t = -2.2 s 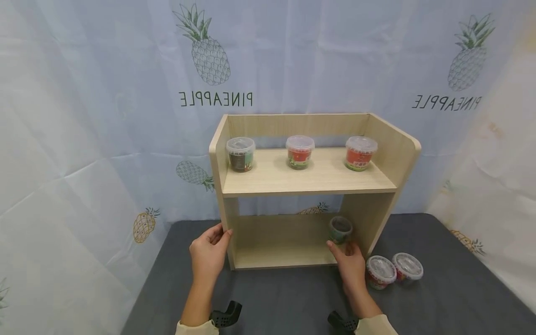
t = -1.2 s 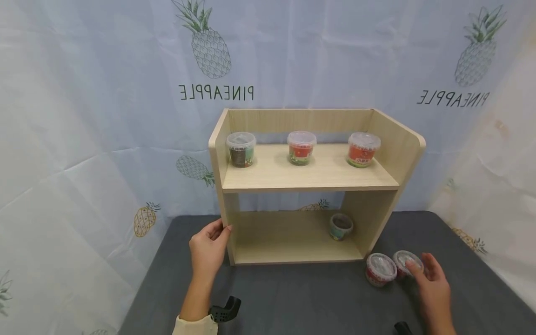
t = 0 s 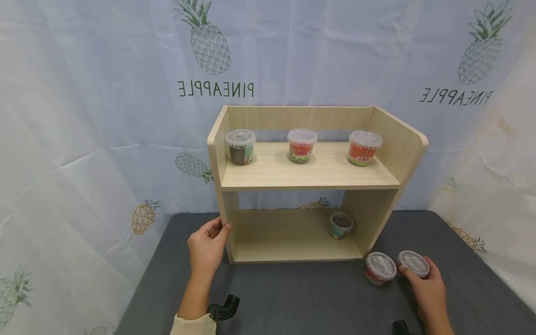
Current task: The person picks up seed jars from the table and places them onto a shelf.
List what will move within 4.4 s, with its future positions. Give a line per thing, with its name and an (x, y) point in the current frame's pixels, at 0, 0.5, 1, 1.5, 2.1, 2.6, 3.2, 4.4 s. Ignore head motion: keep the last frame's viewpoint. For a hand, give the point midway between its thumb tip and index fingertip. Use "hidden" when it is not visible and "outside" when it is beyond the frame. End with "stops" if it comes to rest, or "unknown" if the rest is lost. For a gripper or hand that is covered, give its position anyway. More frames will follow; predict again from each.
red-labeled seed jar with clear lid: (413, 265) (412, 265) (412, 264) (421, 254) (331, 233) (297, 227) (294, 223) (292, 224)
right hand: (420, 262) (417, 263) (416, 262) (426, 250) (331, 232) (295, 228) (293, 224) (302, 242)

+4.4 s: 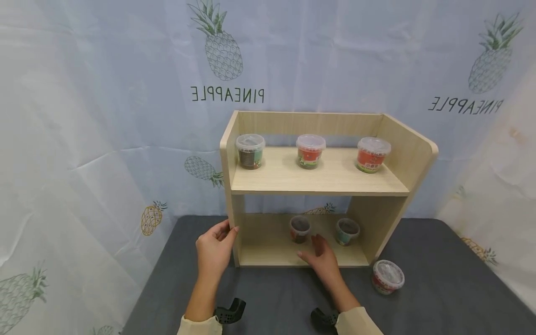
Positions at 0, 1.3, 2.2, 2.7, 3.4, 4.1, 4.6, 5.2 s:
red-labeled seed jar with clear lid: (387, 277) (387, 275) (388, 275) (388, 275) (386, 275) (380, 276) (305, 258) (257, 232)
right hand: (309, 245) (392, 267) (390, 272) (390, 273) (391, 274) (382, 274) (303, 258) (255, 232)

